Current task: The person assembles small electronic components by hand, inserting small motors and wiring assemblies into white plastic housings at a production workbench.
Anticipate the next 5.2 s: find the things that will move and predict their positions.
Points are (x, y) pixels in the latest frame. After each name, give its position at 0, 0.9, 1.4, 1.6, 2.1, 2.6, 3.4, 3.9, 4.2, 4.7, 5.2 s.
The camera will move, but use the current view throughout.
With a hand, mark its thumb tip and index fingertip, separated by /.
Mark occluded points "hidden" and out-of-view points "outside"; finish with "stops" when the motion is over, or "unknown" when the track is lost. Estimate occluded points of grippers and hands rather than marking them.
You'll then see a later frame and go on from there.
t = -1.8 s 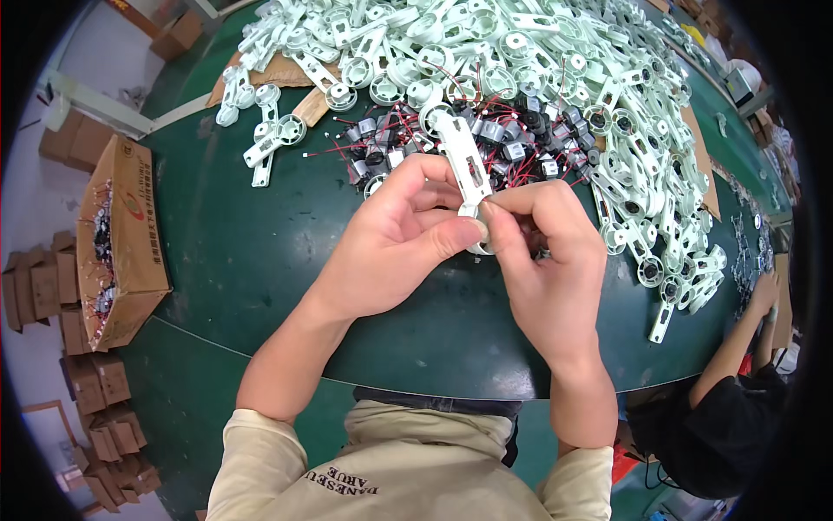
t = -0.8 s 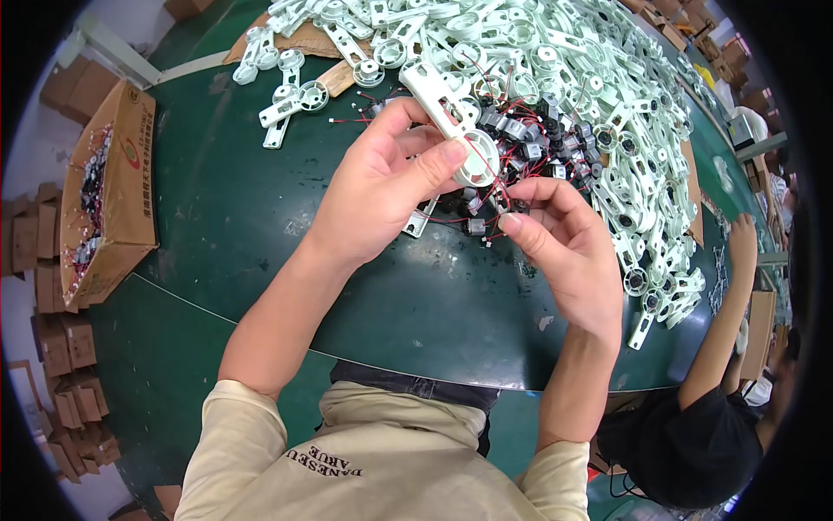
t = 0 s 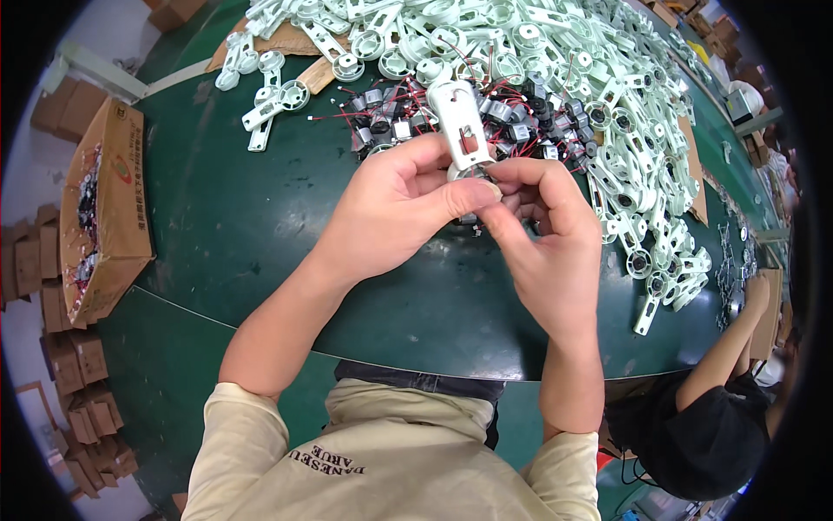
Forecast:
white plastic housing: (465, 133) (480, 130) (495, 141) (500, 146) (486, 137) (493, 147) hidden hidden hidden hidden hidden
white plastic housing: (275, 106) (275, 106) (275, 106) (275, 106) (275, 106) (275, 106) (301, 123) (308, 95) (303, 80) (349, 69) (496, 146)
small black motor with wires: hidden hidden hidden hidden hidden hidden hidden (535, 198) (544, 203) (529, 244) (545, 224)
left hand: (480, 183)/(487, 149) (480, 182)/(481, 144) (485, 193)/(486, 158) (485, 200)/(487, 161) (487, 206)/(475, 158) (476, 209)/(468, 172) (290, 113)/(305, 98) (330, 93)/(296, 114) (339, 89)/(297, 97) (367, 85)/(363, 73) (480, 183)/(494, 150)
right hand: (485, 204)/(498, 178) (514, 172)/(510, 149) (505, 177)/(506, 162) (508, 176)/(502, 160) (493, 193)/(500, 160) (478, 193)/(490, 167) (539, 199)/(549, 196) (541, 200)/(548, 206) (569, 177)/(564, 181) (532, 184)/(528, 174) (503, 194)/(520, 203)

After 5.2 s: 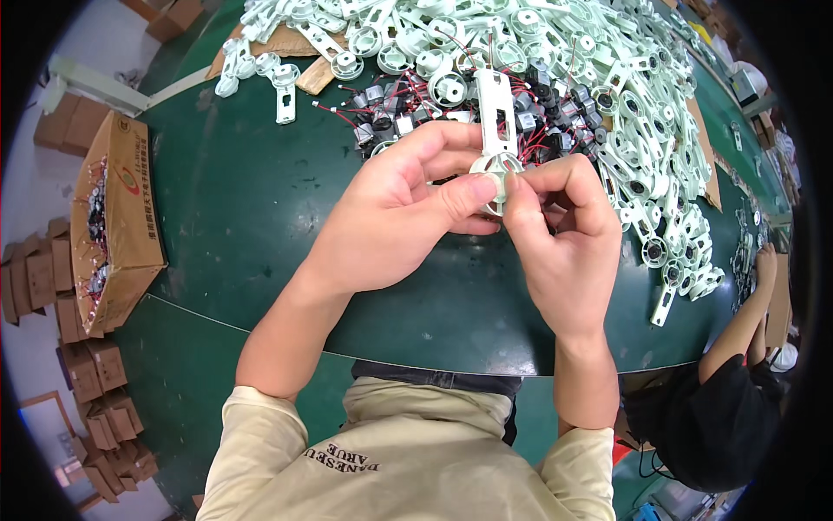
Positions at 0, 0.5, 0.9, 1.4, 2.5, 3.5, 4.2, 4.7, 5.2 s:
white plastic housing: (497, 137) (500, 140) (494, 148) (439, 120) (491, 134) (499, 125) (524, 138) (505, 138) (633, 173)
small black motor with wires: (553, 215) (550, 219) (550, 217) (515, 211) (502, 177) (498, 166) (505, 176) (495, 184) (653, 140)
left hand: (482, 176)/(496, 140) (495, 207)/(495, 154) (501, 213)/(491, 152) (444, 142)/(449, 120) (484, 183)/(488, 147) (485, 178)/(483, 140) (494, 196)/(491, 154) (499, 204)/(472, 169) (302, 83)/(293, 77)
right hand: (507, 186)/(526, 194) (510, 190)/(528, 201) (510, 185)/(519, 189) (500, 211)/(504, 192) (498, 191)/(515, 170) (516, 169)/(517, 150) (515, 170)/(516, 154) (501, 186)/(504, 158) (657, 144)/(657, 139)

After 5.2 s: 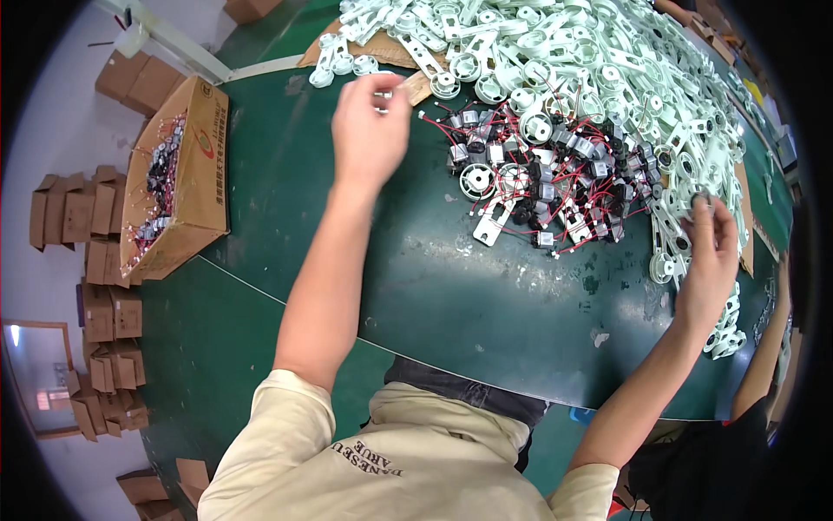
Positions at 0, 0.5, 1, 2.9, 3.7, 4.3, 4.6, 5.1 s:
white plastic housing: (383, 99) (358, 108) (417, 142) (566, 170) (569, 176) (549, 155) (527, 142) (575, 188)
small black motor with wires: hidden hidden (605, 226) (618, 252) (611, 256) (602, 232) (584, 219) (577, 216)
left hand: (404, 91)/(395, 84) (352, 84)/(344, 90) (419, 122)/(399, 114) (550, 191)/(559, 161) (556, 200)/(557, 164) (543, 181)/(545, 146) (533, 172)/(529, 131) (557, 221)/(565, 191)
right hand: (703, 204)/(704, 199) (606, 233)/(604, 224) (622, 215)/(618, 209) (588, 217)/(596, 213) (583, 218)/(591, 219) (574, 232)/(589, 205) (577, 234)/(586, 202) (571, 227)/(583, 206)

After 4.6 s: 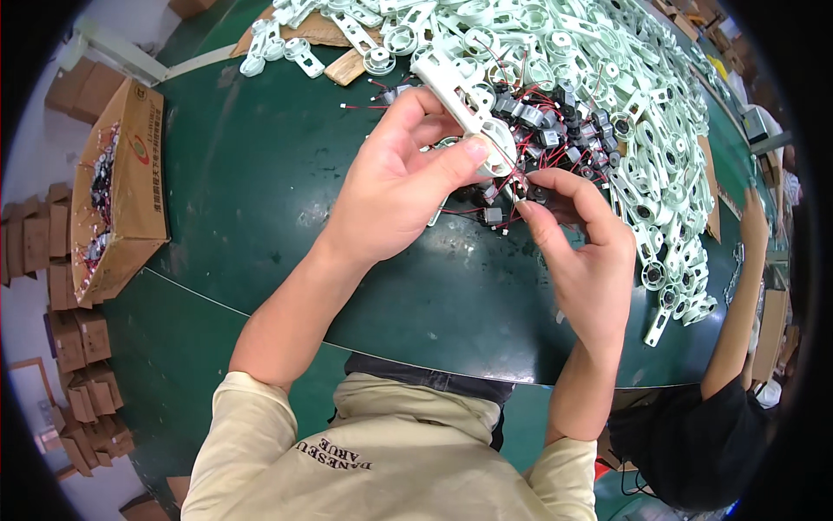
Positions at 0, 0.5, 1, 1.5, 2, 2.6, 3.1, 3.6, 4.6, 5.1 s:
white plastic housing: (465, 112) (528, 160) (499, 138) (516, 141) (534, 145) (534, 142) (533, 162) hidden hidden hidden
small black motor with wires: (538, 194) (529, 191) (494, 174) (507, 182) (523, 188) (527, 186) (520, 204) hidden hidden hidden
white plastic housing: (256, 49) (256, 49) (256, 49) (256, 49) (256, 49) (256, 49) (256, 49) (256, 49) (260, 90) (274, 137)
white plastic housing: (273, 42) (273, 42) (273, 42) (273, 42) (273, 42) (273, 42) (273, 42) (273, 42) (287, 82) (296, 130)
left hand: (476, 146)/(471, 102) (507, 198)/(515, 165) (500, 192)/(512, 138) (511, 192)/(521, 159) (516, 206)/(521, 162) (510, 202)/(520, 155) (516, 221)/(510, 187) (454, 146)/(456, 117) (306, 66)/(294, 63) (285, 47)/(272, 37)
right hand: (531, 210)/(539, 175) (523, 203)/(536, 180) (538, 196)/(542, 164) (533, 194)/(535, 175) (535, 185)/(537, 165) (535, 188)/(538, 162) (523, 205)/(529, 182) (591, 211)/(587, 187) (646, 169)/(621, 215) (631, 167)/(604, 210)

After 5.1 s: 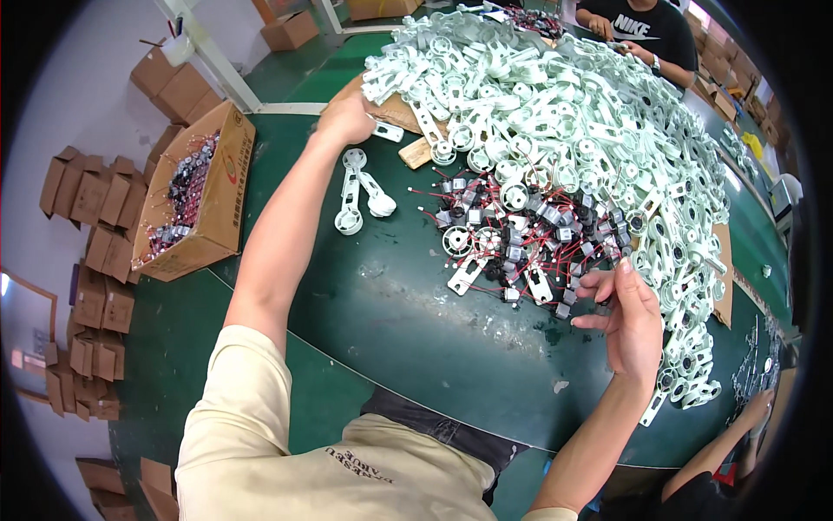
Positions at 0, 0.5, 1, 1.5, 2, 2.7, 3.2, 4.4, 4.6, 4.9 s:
white plastic housing: hidden hidden (421, 196) (421, 190) (528, 229) (535, 244) (526, 244) (494, 212) (499, 215) (512, 223)
small black motor with wires: hidden hidden hidden hidden hidden (560, 318) (563, 319) (547, 279) stops
white plastic housing: hidden hidden (452, 135) (425, 181) stops
left hand: (370, 121)/(361, 108) (510, 132)/(500, 88) (449, 147)/(462, 122) (398, 212)/(387, 199) (535, 288)/(542, 243) (513, 264)/(538, 254) (522, 278)/(534, 256) (495, 230)/(496, 207) (500, 237)/(499, 213) (514, 252)/(510, 214)
right hand: (627, 259)/(602, 295) (627, 257)/(598, 280) (627, 254)/(607, 260) (604, 260)/(587, 252) (553, 281)/(560, 275) (537, 282)/(550, 286) (542, 281)/(554, 291) (536, 295)/(549, 274) stops

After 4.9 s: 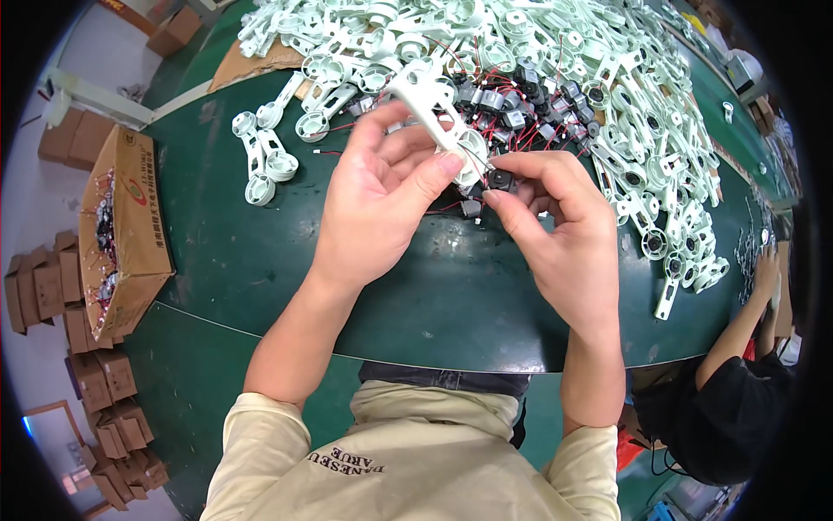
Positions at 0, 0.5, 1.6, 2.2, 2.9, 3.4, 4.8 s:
white plastic housing: (440, 122) (478, 128) (482, 126) (507, 151) (488, 146) (567, 111) hidden
small black motor with wires: (500, 180) (489, 175) (489, 169) (495, 189) (480, 190) (572, 147) hidden
white plastic housing: (325, 113) (325, 113) (325, 113) (325, 113) (325, 113) (325, 113) (289, 101)
left hand: (451, 156)/(432, 111) (475, 180)/(472, 147) (476, 180)/(474, 137) (490, 205)/(491, 160) (496, 211)/(470, 173) (484, 201)/(467, 134) (303, 122)/(267, 109)
right hand: (497, 200)/(504, 168) (493, 195)/(507, 164) (513, 169)/(511, 147) (516, 173)/(516, 158) (487, 194)/(493, 166) (573, 146)/(579, 129) (587, 143)/(577, 138)

